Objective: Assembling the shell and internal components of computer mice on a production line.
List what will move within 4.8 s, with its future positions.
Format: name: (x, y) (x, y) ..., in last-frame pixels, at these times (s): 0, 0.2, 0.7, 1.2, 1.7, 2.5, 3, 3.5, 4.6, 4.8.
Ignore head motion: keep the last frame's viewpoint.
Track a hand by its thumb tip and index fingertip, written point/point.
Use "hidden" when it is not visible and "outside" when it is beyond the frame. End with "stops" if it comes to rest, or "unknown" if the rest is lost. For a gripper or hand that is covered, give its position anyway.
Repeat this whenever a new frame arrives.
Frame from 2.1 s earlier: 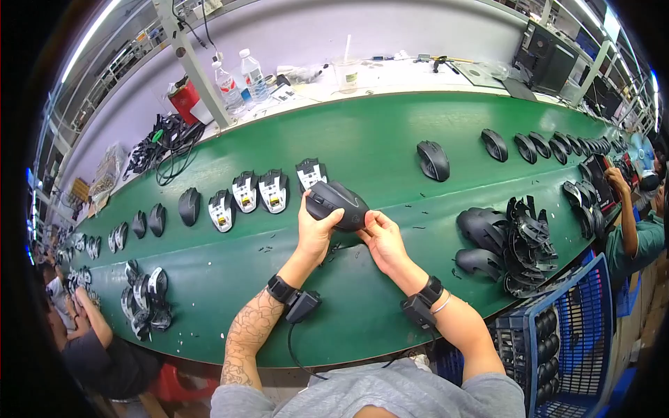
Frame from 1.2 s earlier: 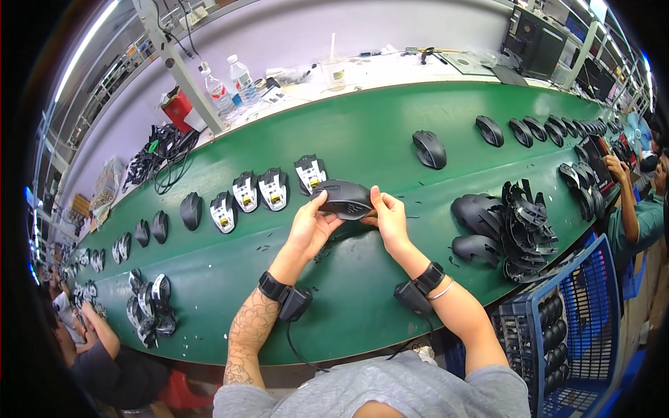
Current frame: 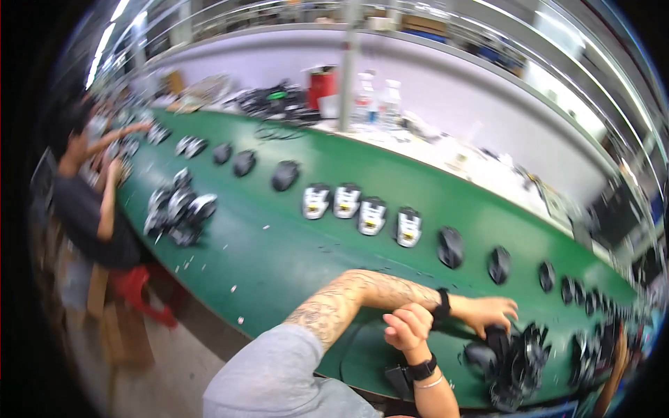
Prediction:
black and white mouse body: (409, 226) (409, 226) (409, 226) (409, 226) (409, 226) (422, 227) (415, 256) (416, 262) (408, 254) (408, 253)
black mouse top shell: (497, 334) (500, 336) (447, 255) (440, 269) (430, 267) (452, 258) (419, 255) (419, 259) (411, 251) (411, 250)
left hand: (481, 339)/(505, 333) (489, 340)/(511, 332) (432, 268)/(433, 245) (418, 289)/(426, 273) (431, 248)/(432, 262) (422, 240)/(425, 208) (405, 229)/(414, 237) (422, 272)/(415, 247) (412, 254)/(407, 237) (414, 253)/(408, 235)
right hand: (381, 324)/(386, 318) (393, 323)/(392, 315) (441, 274)/(461, 266) (427, 273)/(450, 260) (416, 275)/(445, 253) (442, 267)/(456, 255) (405, 274)/(437, 259) (409, 276)/(433, 258) (434, 265)/(420, 267) (435, 267)/(420, 267)

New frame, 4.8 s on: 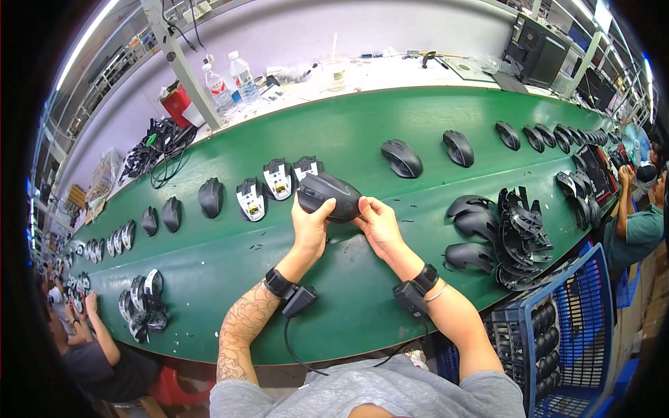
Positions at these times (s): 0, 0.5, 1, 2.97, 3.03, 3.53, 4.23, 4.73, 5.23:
black and white mouse body: (329, 201) (333, 199) (344, 183) (371, 162) stops
black mouse top shell: (331, 195) (334, 194) (345, 178) (372, 161) stops
black mouse top shell: (468, 256) (468, 256) (468, 256) (468, 256) (468, 256) (468, 256) (468, 256) (469, 256) (412, 166)
left hand: (334, 199)/(320, 183) (301, 180)/(317, 181) (319, 171)/(334, 174) unknown
right hand: (365, 197)/(353, 205) (367, 192)/(358, 202) (395, 176)/(369, 185) (393, 166)/(381, 171) (396, 166)/(384, 170) (391, 166)/(381, 170) (394, 167)/(383, 172) (394, 166)/(384, 173) (392, 180)/(387, 174)

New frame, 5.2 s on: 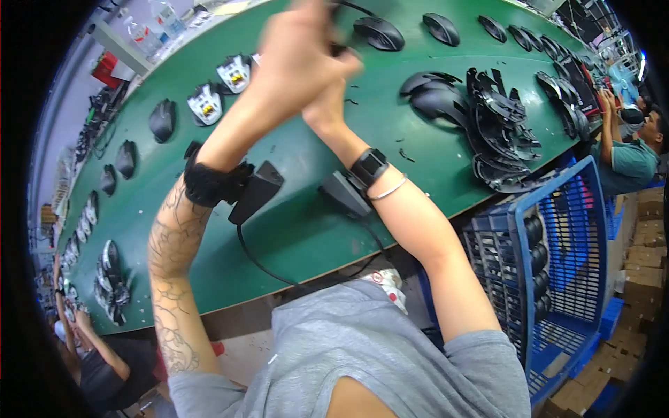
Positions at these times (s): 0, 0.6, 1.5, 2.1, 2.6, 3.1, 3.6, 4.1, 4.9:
black and white mouse body: (252, 80) (252, 80) (252, 80) (291, 55) (269, 62) (266, 64) (240, 55) (239, 61) (320, 24)
black mouse top shell: (340, 26) (264, 81) (307, 48) (322, 24) (267, 46) (260, 53) (233, 42) (232, 49) (323, 17)
left hand: (360, 51)/(362, 2) (249, 56)/(251, 58) (307, 19)/(322, 28) (299, 54)/(270, 45) (254, 48)/(271, 50) (279, 66)/(274, 56) (270, 68)/(259, 50) (240, 61)/(258, 60) (305, 24)/(310, 35)
right hand: (326, 59)/(319, 54) (261, 104)/(285, 51) (303, 70)/(322, 36) (322, 52)/(334, 31) (280, 84)/(309, 50) (281, 93)/(296, 54) (306, 65)/(297, 79) (304, 62)/(300, 80) (352, 46)/(338, 67)

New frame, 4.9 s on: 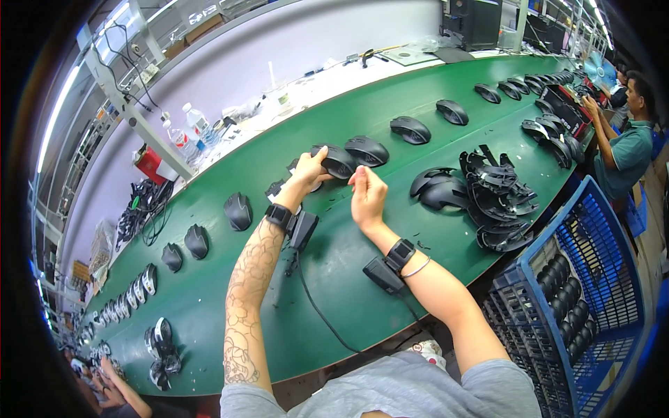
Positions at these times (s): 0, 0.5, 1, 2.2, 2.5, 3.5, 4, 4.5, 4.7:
black and white mouse body: (336, 163) (348, 156) stops
black and white mouse body: (295, 166) (295, 166) (295, 166) (295, 166) (295, 166) (310, 167) (295, 180) (307, 194) (309, 195)
black mouse top shell: (430, 178) (430, 178) (412, 177) (324, 185) (318, 182) (333, 166) (317, 174) (310, 190) (310, 190)
left hand: (321, 146)/(327, 153) (329, 147)/(312, 139) (446, 178)/(437, 163) (333, 176)/(304, 169) (304, 164)/(313, 170) (313, 168)/(294, 153) (291, 171)/(294, 164) (289, 184)/(305, 178) (299, 184)/(305, 178)
right hand: (361, 167)/(355, 184) (348, 170)/(344, 185) (336, 193)/(337, 189) (320, 203)/(338, 159) (323, 201)/(334, 161) (339, 179)/(341, 159) (322, 190)/(337, 161) (314, 206)/(324, 178) (315, 207)/(322, 180)

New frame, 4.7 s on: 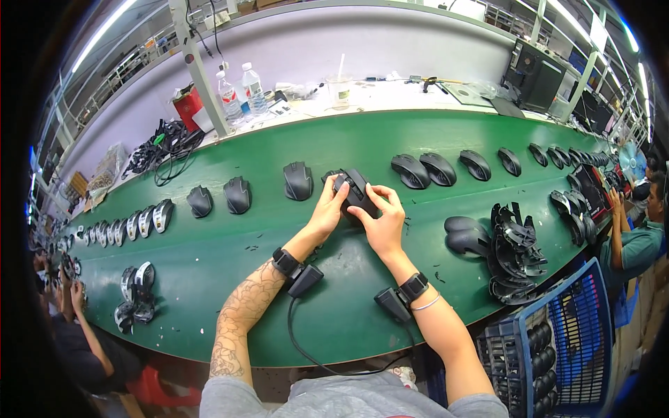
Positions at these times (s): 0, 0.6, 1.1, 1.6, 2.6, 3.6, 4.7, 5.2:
black and white mouse body: (353, 195) (344, 192) (344, 195) (349, 197) (412, 180) stops
black mouse top shell: (358, 191) (346, 186) (346, 190) (351, 192) (414, 178) stops
black mouse top shell: (467, 241) (467, 241) (467, 241) (467, 241) (467, 241) (399, 152) (384, 183) (389, 183)
left hand: (343, 181)/(348, 178) (350, 192)/(335, 171) (347, 194)/(340, 176) (313, 174)/(334, 179) (442, 221)/(443, 205) (402, 170)/(389, 145) (386, 184)/(383, 188) (387, 170)/(389, 187)
right hand: (352, 209)/(368, 185) (366, 196)/(368, 188) (373, 196)/(363, 202) (348, 214)/(367, 184) (409, 197)/(427, 184) (443, 173)/(444, 167) (378, 195)/(398, 163) (386, 194)/(403, 161)

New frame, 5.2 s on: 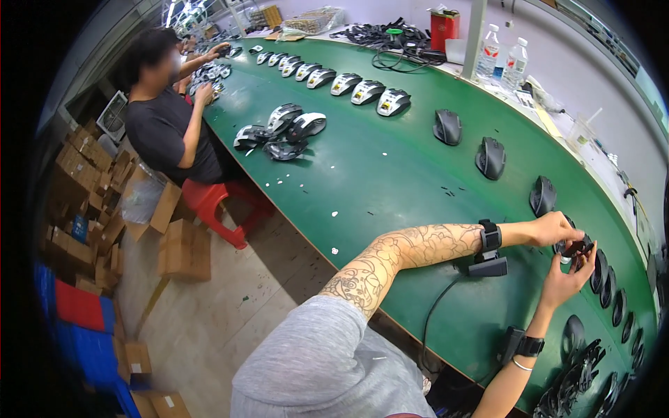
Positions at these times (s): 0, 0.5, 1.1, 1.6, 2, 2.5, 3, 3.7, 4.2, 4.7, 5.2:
black and white mouse body: (566, 232) (560, 241) (550, 211) (524, 211) (537, 225) (541, 226) (539, 224) (531, 220) (524, 219) (532, 227) (565, 239)
black mouse top shell: (577, 249) (590, 260) (587, 260) (554, 230) (541, 224) (546, 223) (542, 221) (535, 217) (528, 216) (536, 224) (568, 237)
left hand: (580, 236)/(567, 249) (565, 243)/(556, 211) (550, 219)/(554, 204) (528, 210)/(527, 197) (537, 208)/(534, 211) (546, 215)/(541, 214) (547, 229)/(542, 212) (538, 222)/(529, 194) (521, 185)/(526, 201) (521, 183)/(525, 214) (541, 224)/(530, 245)
right hand: (563, 251)/(594, 242) (575, 264)/(599, 262) (572, 264)/(593, 254) (541, 247)/(570, 232) (528, 245)/(552, 227) (539, 245)/(557, 228) (535, 245)/(556, 225) (545, 242)/(536, 235) (538, 236)/(531, 237) (533, 239)/(542, 236) (562, 243)/(571, 253)

